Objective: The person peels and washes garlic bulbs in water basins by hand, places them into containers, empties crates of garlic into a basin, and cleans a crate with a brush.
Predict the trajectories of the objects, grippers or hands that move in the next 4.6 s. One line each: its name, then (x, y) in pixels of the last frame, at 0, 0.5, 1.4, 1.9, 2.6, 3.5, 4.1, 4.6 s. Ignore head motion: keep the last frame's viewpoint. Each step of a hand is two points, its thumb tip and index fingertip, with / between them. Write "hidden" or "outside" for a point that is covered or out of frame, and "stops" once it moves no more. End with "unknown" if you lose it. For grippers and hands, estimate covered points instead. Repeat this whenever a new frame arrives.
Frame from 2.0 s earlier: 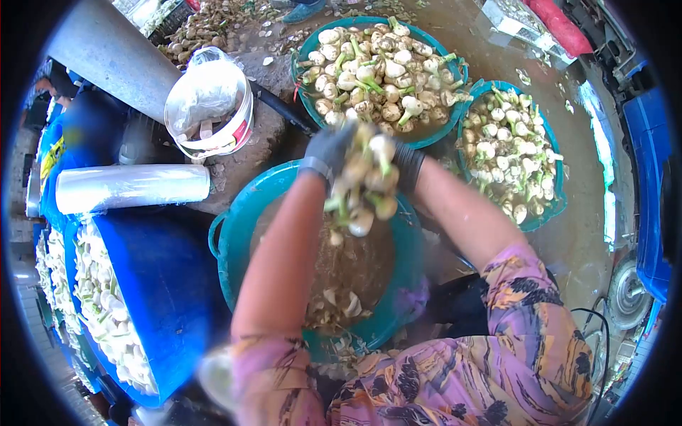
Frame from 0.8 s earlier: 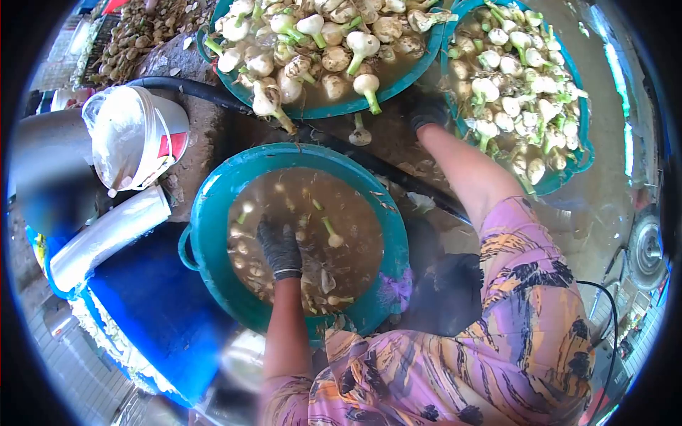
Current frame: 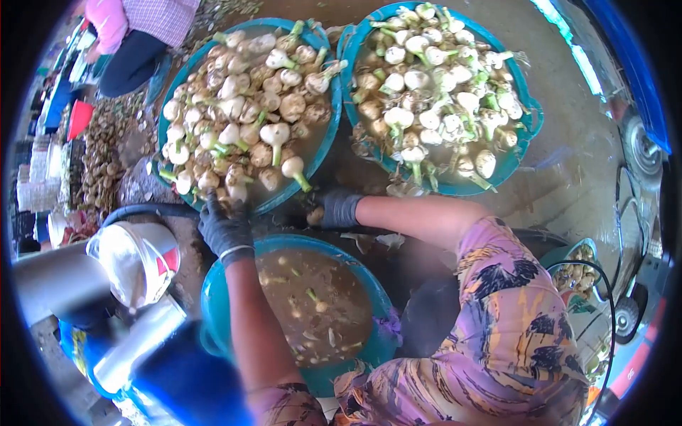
handful of garlic bulbs: hidden hidden (250, 320) (238, 323) (378, 254) hidden hidden hidden
handful of garlic bulbs: hidden hidden hidden hidden hidden hidden (339, 370) (345, 326)
left hand: (230, 209)/(210, 197) (219, 205)/(209, 194) (236, 340)/(244, 325) (233, 334)/(234, 321) (337, 246)/(335, 218) (285, 340)/(273, 329) (315, 364)/(330, 357) (295, 333)/(316, 308)
right hand: (310, 225)/(310, 212) (340, 174)/(333, 142) (239, 298)/(248, 300) (228, 313)/(227, 321) (389, 246)/(356, 240) (289, 324)/(290, 301) (319, 358)/(324, 368) (298, 297)/(313, 302)

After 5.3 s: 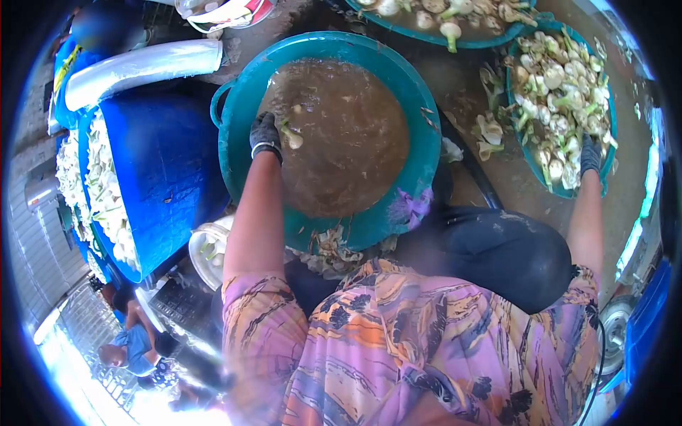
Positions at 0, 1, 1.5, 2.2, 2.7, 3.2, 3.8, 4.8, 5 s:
small handful of garlic bulbs: (292, 132) (323, 160) hidden hidden hidden hidden hidden hidden hidden
left hand: (274, 108)/(270, 106) (318, 184)/(301, 162) (285, 325)/(272, 303) (226, 236)/(209, 218) (255, 272)/(262, 254) (219, 412)/(224, 406) (269, 420)/(278, 417) outside outside/(247, 424)
right hand: (585, 129)/(592, 130) (333, 136)/(311, 143) (564, 76)/(560, 60) (320, 228)/(321, 207) (320, 282)/(324, 258) (245, 388)/(240, 371) (178, 399)/(182, 400) (123, 376)/(123, 370) (113, 342)/(116, 335)

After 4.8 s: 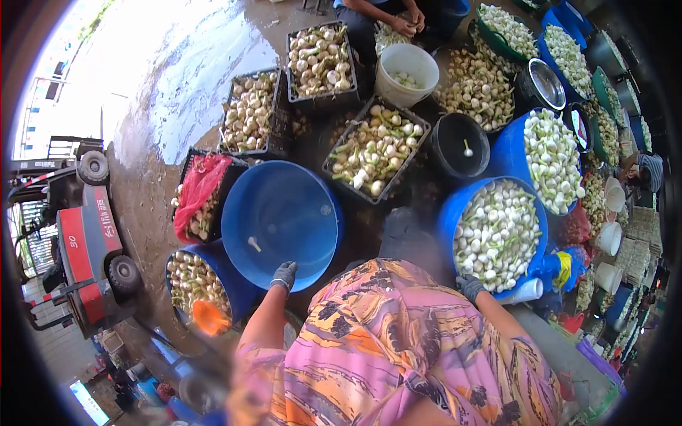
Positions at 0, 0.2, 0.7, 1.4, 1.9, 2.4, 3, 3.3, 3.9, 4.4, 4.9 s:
black plastic garlic crate: (321, 62) (321, 62) (321, 62) (321, 62) (321, 62) (324, 64) (320, 73) (323, 74) (328, 82) (360, 104) (376, 208)
left hand: (297, 260)/(295, 259) (308, 216)/(307, 217) (329, 108)/(334, 112) (315, 96)/(318, 102) (311, 92)/(313, 96) (314, 85)/(309, 90) (295, 92)/(293, 97) (297, 95)/(289, 100) (282, 107)/(283, 112) (301, 159)/(294, 168) (349, 302)/(356, 308)
right hand: (456, 277)/(456, 279) (468, 261)/(468, 253) (474, 190)/(474, 197) (383, 71)/(385, 76) (353, 48)/(355, 55) (344, 51)/(352, 53) (337, 40)/(340, 40) (316, 26)/(314, 25) (340, 28)/(335, 26) (349, 28)/(344, 27) (336, 135)/(345, 140)

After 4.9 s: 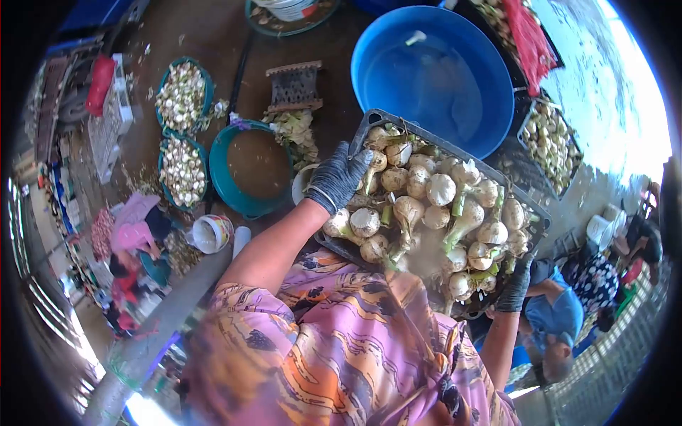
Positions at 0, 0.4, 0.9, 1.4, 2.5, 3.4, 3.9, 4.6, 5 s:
black plastic garlic crate: (432, 211) (367, 190) (300, 171) (291, 150) (237, 159) (228, 183) (231, 157) (223, 192) (216, 189)
left hand: (368, 157)/(340, 144) (258, 171)/(254, 166) (230, 174)/(234, 173) (246, 159)/(248, 158) (238, 214)/(241, 204) (220, 231)/(220, 223) (218, 217)/(223, 213) (215, 233)/(220, 229) (189, 233)/(192, 229)
right hand: (527, 255)/(512, 247) (465, 199)/(462, 197) (297, 160)/(303, 161) (266, 145)/(272, 146) (191, 195)/(198, 195) (184, 150)/(189, 149) (186, 123)/(193, 122) (185, 159)/(189, 159) (195, 136)/(206, 133)

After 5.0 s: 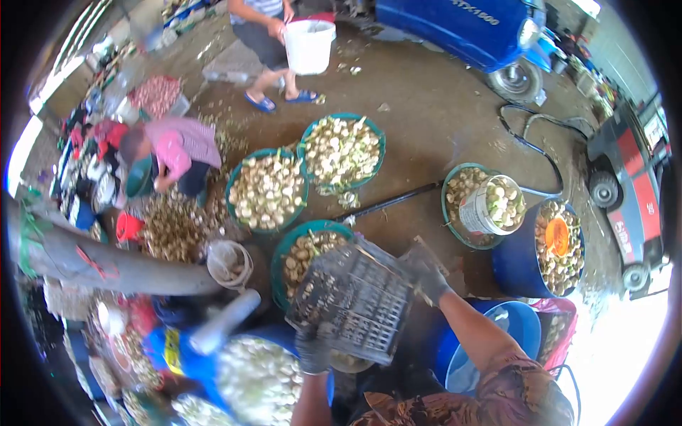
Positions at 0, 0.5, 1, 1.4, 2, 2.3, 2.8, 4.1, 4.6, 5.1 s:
black plastic garlic crate: (354, 300) (407, 317) (477, 326) (546, 304) (539, 396) outside outside outside stops
left hand: (325, 326)/(326, 322) (449, 365)/(446, 351) (504, 394)/(500, 384) (582, 356)/(587, 339) (573, 370)/(577, 363) (550, 395)/(555, 391) (533, 404)/(537, 401) (527, 390)/(530, 383) unknown
right hand: (415, 266)/(412, 268) (449, 333)/(440, 337) (511, 362)/(501, 360) (559, 366)/(559, 358) outside outside outside outside unknown

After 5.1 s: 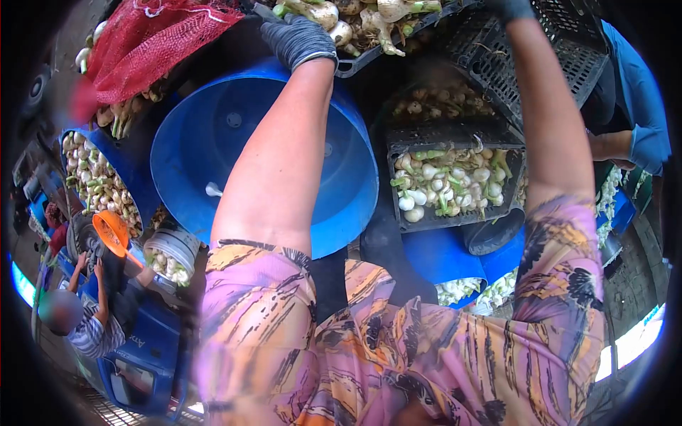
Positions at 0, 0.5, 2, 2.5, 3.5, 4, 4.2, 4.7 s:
black plastic garlic crate: (368, 16) outside outside outside outside outside outside outside
left hand: (289, 9)/(281, 16) (294, 206)/(262, 184) (221, 265)/(233, 261) (246, 31)/(252, 39) outside (251, 13)/(244, 10) (261, 3)/(263, 1) (215, 10)/outside
right hand: outside (381, 213)/(389, 196) (339, 170)/(337, 178) (456, 18)/(456, 15) outside unknown

